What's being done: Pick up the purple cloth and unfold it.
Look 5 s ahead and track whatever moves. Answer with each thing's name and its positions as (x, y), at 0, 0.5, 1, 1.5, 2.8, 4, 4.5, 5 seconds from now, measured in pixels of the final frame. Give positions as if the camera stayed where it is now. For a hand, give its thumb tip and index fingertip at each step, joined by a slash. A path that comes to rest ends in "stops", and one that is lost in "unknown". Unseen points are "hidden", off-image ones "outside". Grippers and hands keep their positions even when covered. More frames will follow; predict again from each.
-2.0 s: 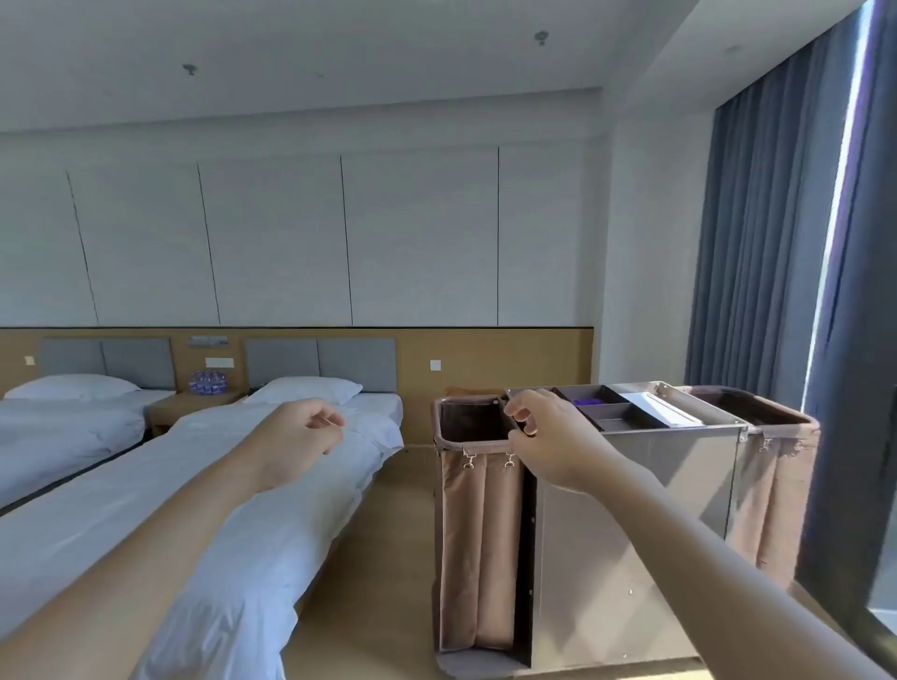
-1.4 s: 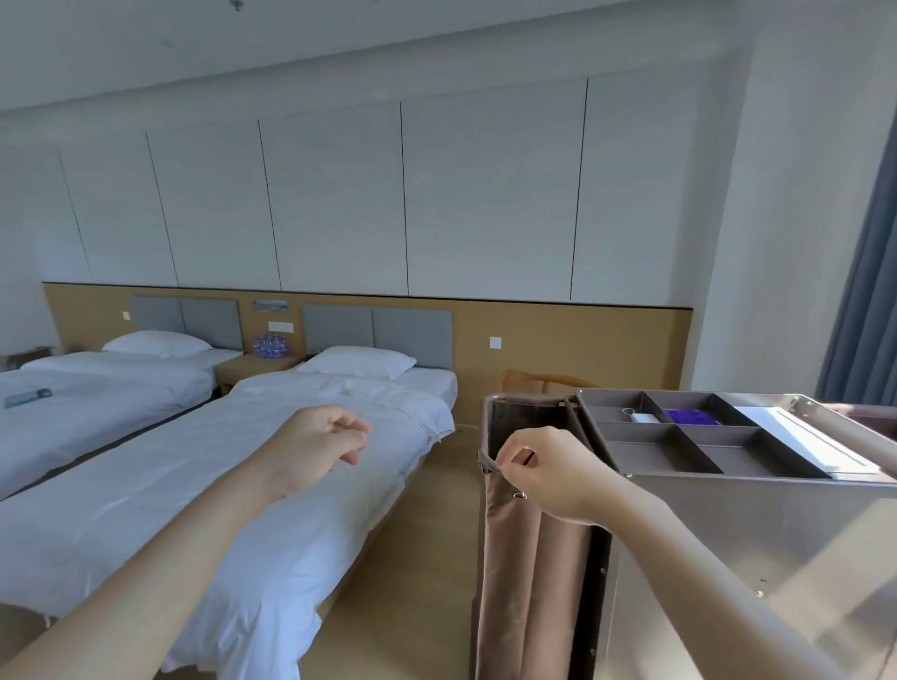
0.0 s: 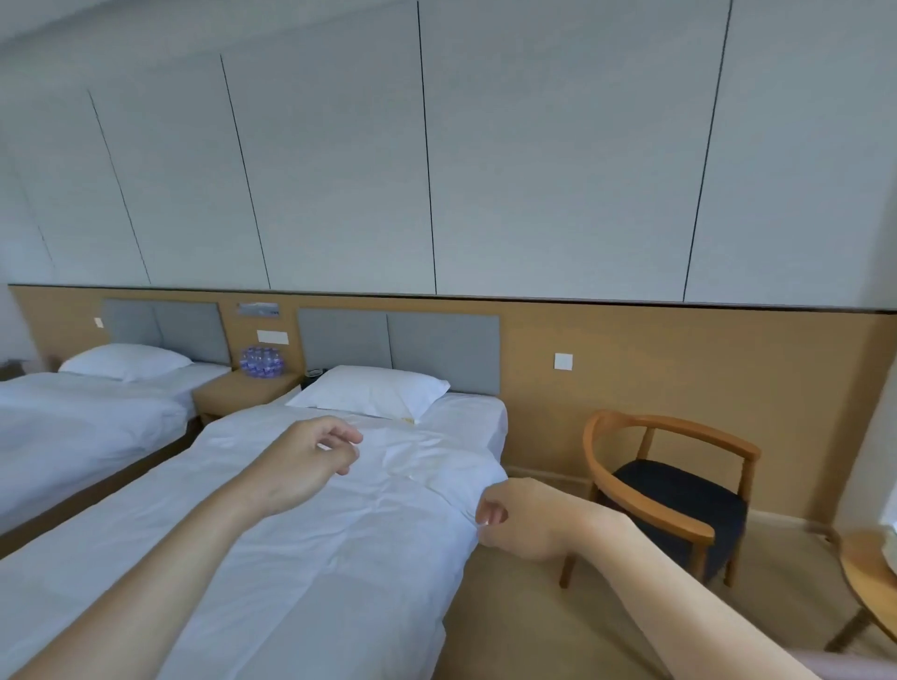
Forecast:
left hand: (352, 450)/(359, 447) (455, 367)/(461, 367) (584, 375)/(590, 375) (679, 363)/(684, 364) outside outside outside outside
right hand: (479, 525)/(478, 519) (544, 417)/(545, 417) (663, 441)/(666, 440) (765, 418)/(767, 421) outside outside outside outside

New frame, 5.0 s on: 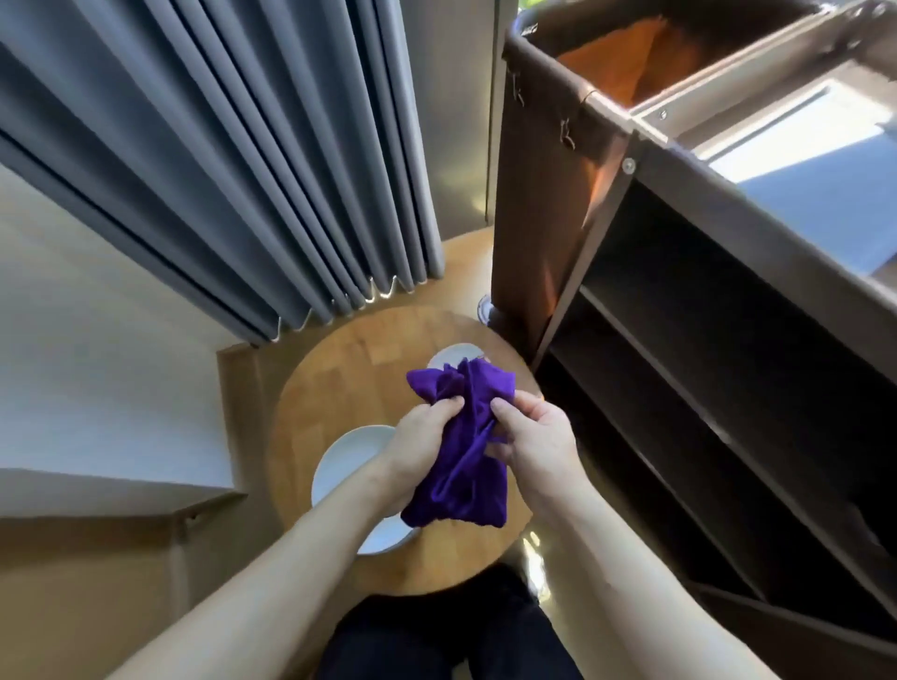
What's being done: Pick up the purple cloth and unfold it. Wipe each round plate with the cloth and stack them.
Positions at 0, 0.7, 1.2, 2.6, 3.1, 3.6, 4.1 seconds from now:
purple cloth: (464, 442) (438, 499) (393, 540) (374, 645) (404, 647) (435, 650) (454, 603)
left hand: (458, 400)/(483, 418) (393, 454)/(419, 458) (329, 554)/(345, 536) (290, 663)/(286, 664) unknown
right hand: (493, 404)/(471, 402) (486, 515)/(478, 497) (468, 535)/(455, 507) (443, 658)/(451, 605) unknown

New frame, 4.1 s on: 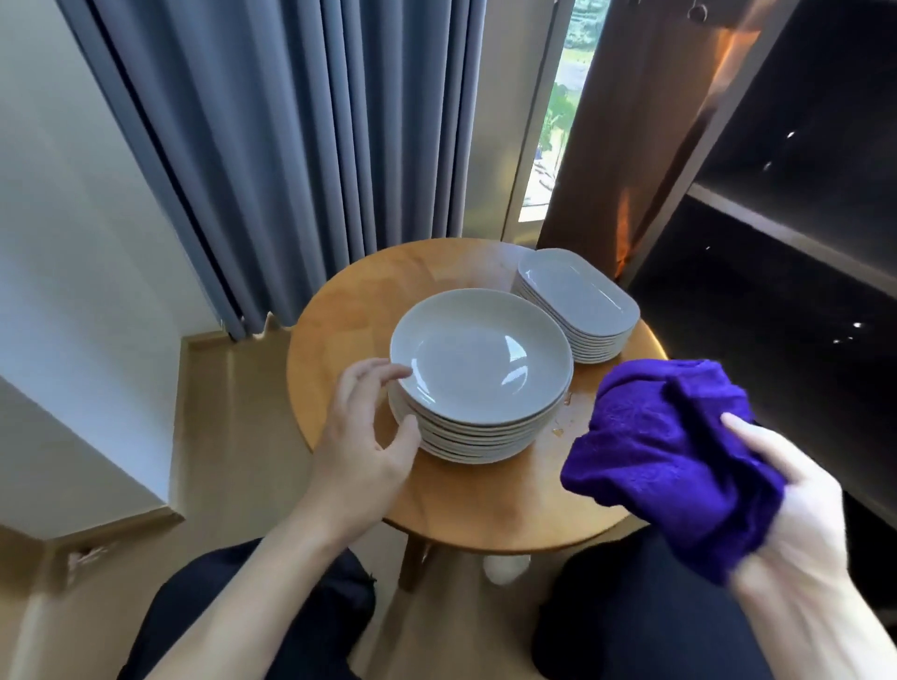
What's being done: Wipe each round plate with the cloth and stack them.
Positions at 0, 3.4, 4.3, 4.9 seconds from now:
purple cloth: (673, 456) (425, 334) (591, 395) (619, 447)
left hand: (414, 413)/(415, 368) (412, 449)/(401, 370) (413, 450)/(430, 384) (479, 418)/(478, 410)
right hand: (720, 421)/(667, 399) (423, 363)/(427, 325) (583, 377)/(580, 356) (622, 405)/(603, 417)

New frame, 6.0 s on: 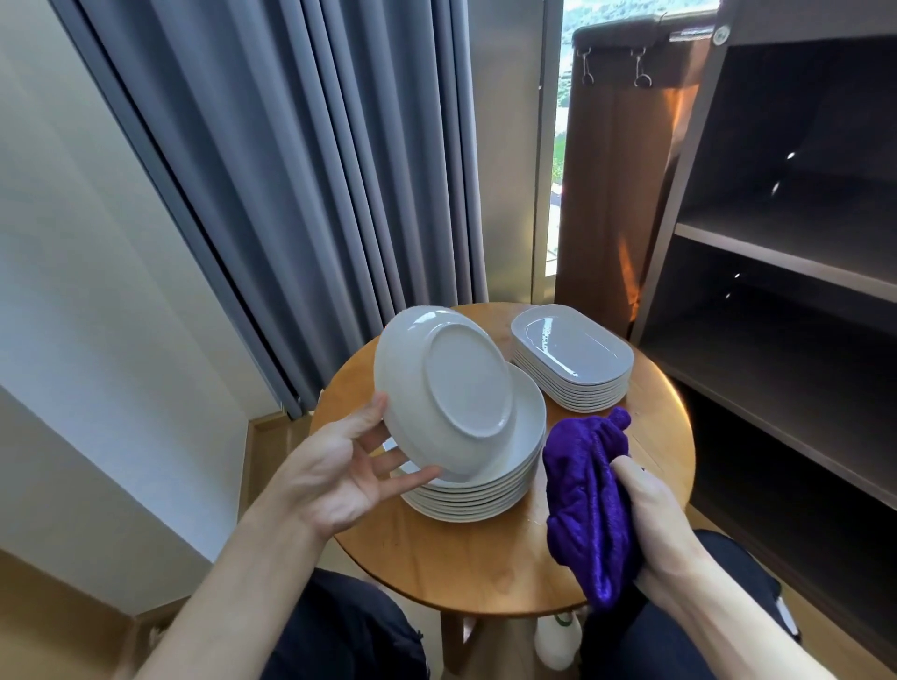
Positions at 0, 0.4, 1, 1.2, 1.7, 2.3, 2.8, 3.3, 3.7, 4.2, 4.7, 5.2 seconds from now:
purple cloth: (589, 505) (596, 497) (477, 431) (381, 438) (377, 443) (403, 389) (436, 442) (439, 393) (442, 471) (447, 532) (454, 551) (443, 544)
round white plate: (444, 393) (433, 408) (421, 419) (397, 402) (404, 413) (423, 432) (406, 427) (422, 427) (414, 424) (423, 427) (319, 391) (325, 403)
left hand: (395, 397)/(413, 395) (371, 416)/(394, 411) (364, 452)/(386, 436) (359, 458)/(390, 434) (336, 437)/(367, 415) (410, 489)/(385, 459) (411, 479)/(386, 454) (408, 485)/(384, 457) (411, 486)/(388, 458) (386, 473)/(390, 451) (281, 423)/(266, 399) (296, 468)/(307, 432)
right hand: (593, 465)/(574, 477) (601, 463)/(586, 469) (469, 397)/(478, 373) (366, 462)/(393, 394) (338, 415)/(380, 384) (386, 357)/(401, 341) (418, 414)/(431, 389) (428, 365)/(446, 341) (441, 465)/(457, 428) (453, 554)/(440, 515) (456, 577)/(449, 532) (437, 551)/(433, 513)

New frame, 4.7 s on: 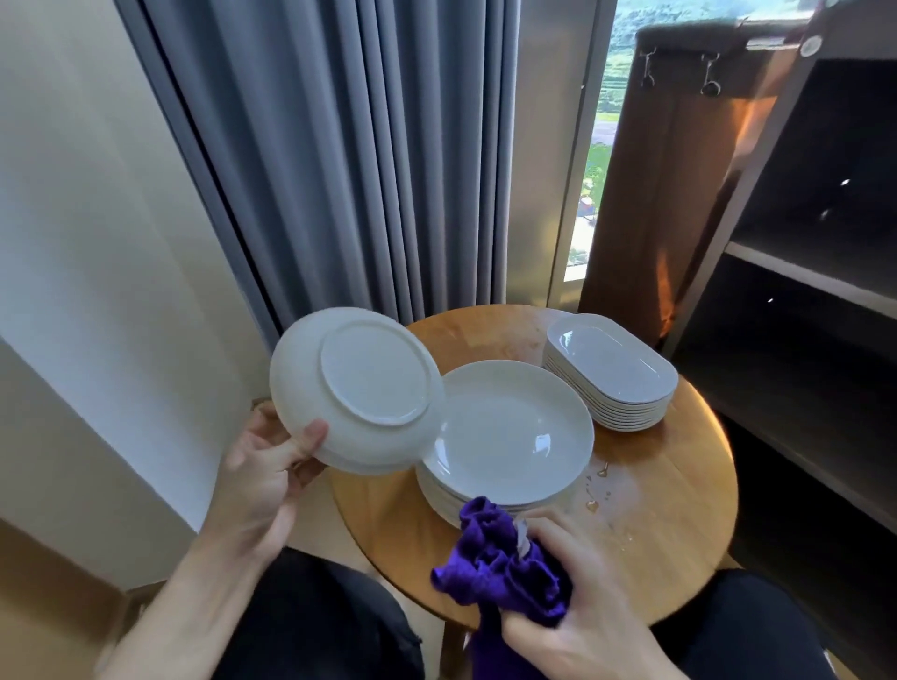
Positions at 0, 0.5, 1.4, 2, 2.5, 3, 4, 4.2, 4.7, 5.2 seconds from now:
purple cloth: (502, 578) (494, 571) (549, 517) (583, 494) (519, 438) (442, 454) (520, 433) (540, 462) (493, 498) (607, 510)
round white plate: (357, 390) (359, 401) (384, 379) (411, 364) (401, 366) stops
left hand: (317, 421)/(301, 393) (322, 468)/(338, 431) (366, 427)/(393, 415) (392, 403)/(402, 382) (457, 479)/(420, 400) (470, 508)/(418, 402) (457, 498)/(448, 459) (455, 499)/(442, 466) (446, 502)/(442, 458) (450, 504)/(462, 494)
right hand: (504, 608)/(496, 557) (489, 579)/(482, 536) (539, 527)/(543, 481) (573, 469)/(589, 420) (506, 412)/(520, 385) (416, 435)/(433, 433) (488, 399)/(509, 386) (503, 424)/(531, 428) (486, 535)/(494, 479) (596, 490)/(608, 483)

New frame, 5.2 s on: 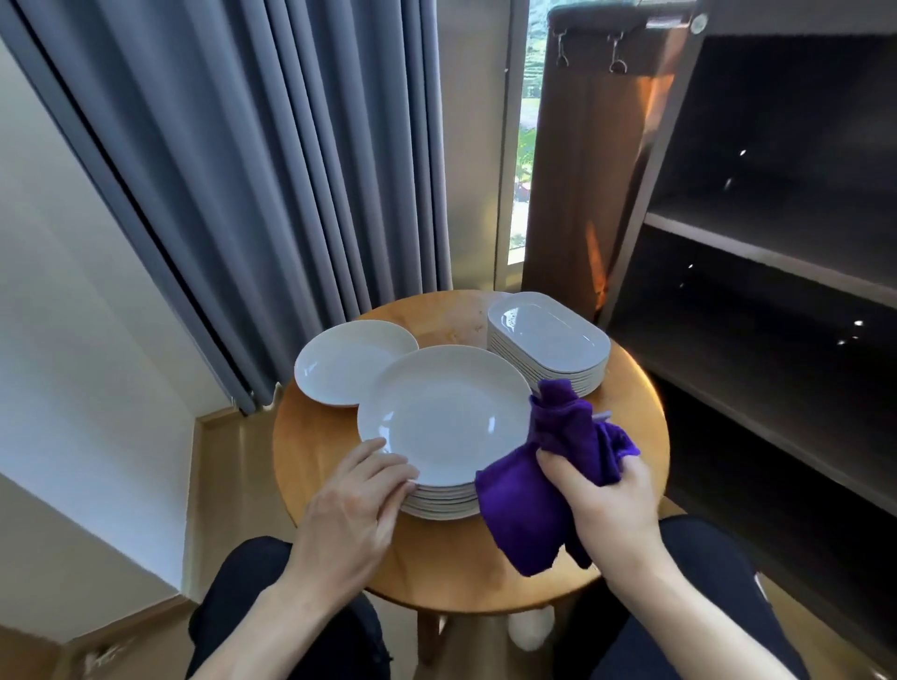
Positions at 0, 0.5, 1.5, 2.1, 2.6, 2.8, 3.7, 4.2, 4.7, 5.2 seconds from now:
purple cloth: (552, 474) (551, 480) (528, 510) (551, 482) (502, 420) (414, 425) (368, 375) (450, 382) (410, 424) (433, 378)
round white plate: (446, 414) (449, 408) (473, 369) (433, 400) (422, 413) (412, 406) (412, 426) (415, 416) (409, 419) (417, 423)
left hand: (405, 490)/(416, 478) (412, 475)/(418, 472) (428, 381)/(444, 402) (359, 400)/(379, 390) (340, 427)/(376, 418) (347, 427)/(389, 413) (393, 460)/(370, 428) (389, 457)/(373, 428) (393, 458)/(376, 428) (385, 470)/(374, 446)
right hand: (541, 456)/(553, 448) (542, 450)/(557, 440) (514, 509)/(523, 465) (534, 471)/(554, 442) (487, 389)/(501, 386) (389, 444)/(421, 402) (333, 353)/(357, 330) (434, 370)/(462, 355) (387, 399)/(401, 377) (422, 356)/(446, 337)

